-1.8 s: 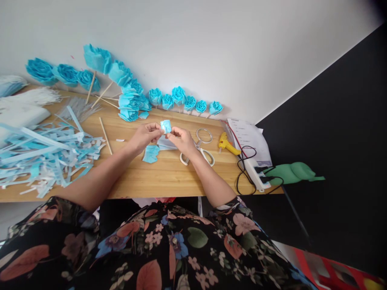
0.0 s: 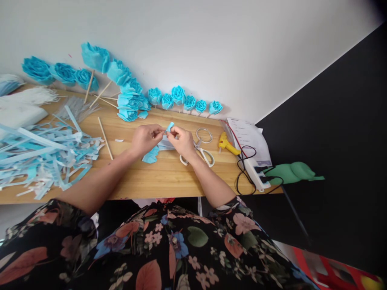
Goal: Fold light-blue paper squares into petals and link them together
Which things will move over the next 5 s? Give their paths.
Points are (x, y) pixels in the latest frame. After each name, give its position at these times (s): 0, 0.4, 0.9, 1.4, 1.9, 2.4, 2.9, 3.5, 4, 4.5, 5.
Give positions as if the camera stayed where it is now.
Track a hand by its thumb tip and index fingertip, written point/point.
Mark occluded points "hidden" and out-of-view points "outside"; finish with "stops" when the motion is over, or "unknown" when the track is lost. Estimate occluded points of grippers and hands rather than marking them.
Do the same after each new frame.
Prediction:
light-blue paper petal: (170, 127) (170, 127) (169, 124) (167, 125) (165, 126) (161, 132) (162, 126) (165, 122) (163, 124) (164, 124) (162, 127)
right hand: (167, 133)/(171, 138) (167, 133)/(170, 138) (168, 131)/(170, 137) (167, 131)/(167, 136) (165, 133)/(166, 138) (163, 138)/(165, 140) (168, 129)/(166, 129) (172, 124)/(169, 122) (168, 127)/(166, 126) (168, 127)/(166, 126) (167, 129)/(163, 127)

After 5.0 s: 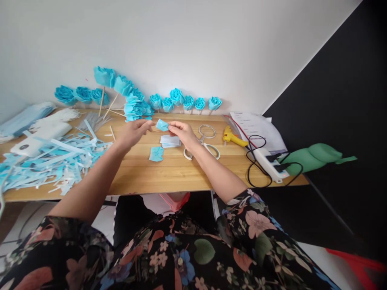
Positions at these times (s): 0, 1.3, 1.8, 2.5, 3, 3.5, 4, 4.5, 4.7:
light-blue paper petal: (162, 125) (162, 130) (161, 127) (165, 125) (159, 139) (162, 131) (166, 124) (158, 130) (159, 130)
linked light-blue paper petals: (156, 154) (156, 154) (156, 154) (156, 154) (158, 149) (161, 138) (155, 127) stops
left hand: (150, 123)/(150, 131) (159, 131)/(157, 137) (157, 129)/(154, 135) (151, 147)/(151, 148) (151, 142)/(149, 143) (156, 131)/(156, 139) (156, 131)/(153, 137) stops
right hand: (167, 126)/(164, 126) (163, 131)/(166, 135) (167, 125)/(165, 130) (167, 124)/(167, 124) (161, 136)/(162, 138) (164, 128)/(165, 130) (168, 122)/(168, 124) (161, 135)/(162, 127) (161, 135)/(163, 128)

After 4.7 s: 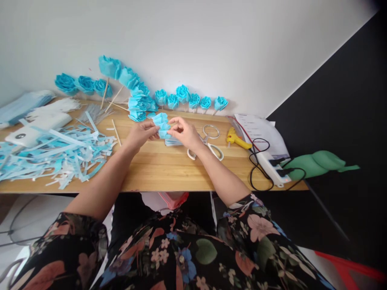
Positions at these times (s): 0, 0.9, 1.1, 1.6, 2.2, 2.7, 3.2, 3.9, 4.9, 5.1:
light-blue paper petal: (164, 127) (167, 124) (167, 123) (167, 123) (166, 120) (171, 124) (171, 123) (169, 123) stops
left hand: (162, 127)/(157, 133) (165, 130)/(161, 134) (165, 129)/(161, 135) (163, 128)/(163, 133) (164, 129)/(159, 135) (169, 133)/(164, 138) (167, 131)/(164, 134) (164, 131)/(160, 134) stops
right hand: (167, 132)/(169, 125) (169, 131)/(168, 120) (169, 130)/(167, 119) (170, 128)/(167, 117) (169, 128)/(166, 117) stops

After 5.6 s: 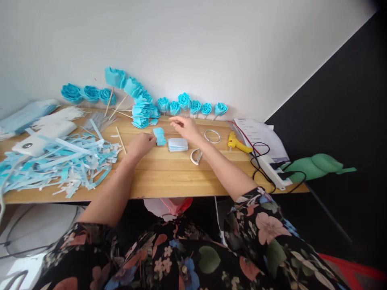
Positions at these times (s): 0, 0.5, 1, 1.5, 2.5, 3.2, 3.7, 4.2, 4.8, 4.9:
light-blue paper petal: (154, 122) (154, 122) (163, 128) (162, 131) (166, 131) (167, 131) (166, 132) stops
left hand: (155, 139)/(151, 146) (153, 134)/(153, 142) (159, 126)/(160, 126) (165, 130)/(159, 133) (165, 133)/(164, 135) (164, 135)/(165, 135) (165, 134)/(165, 137) (163, 132)/(160, 135) stops
right hand: (174, 124)/(168, 120) (157, 121)/(157, 123) (168, 131)/(167, 134) (164, 133)/(167, 137) (168, 133)/(166, 135) stops

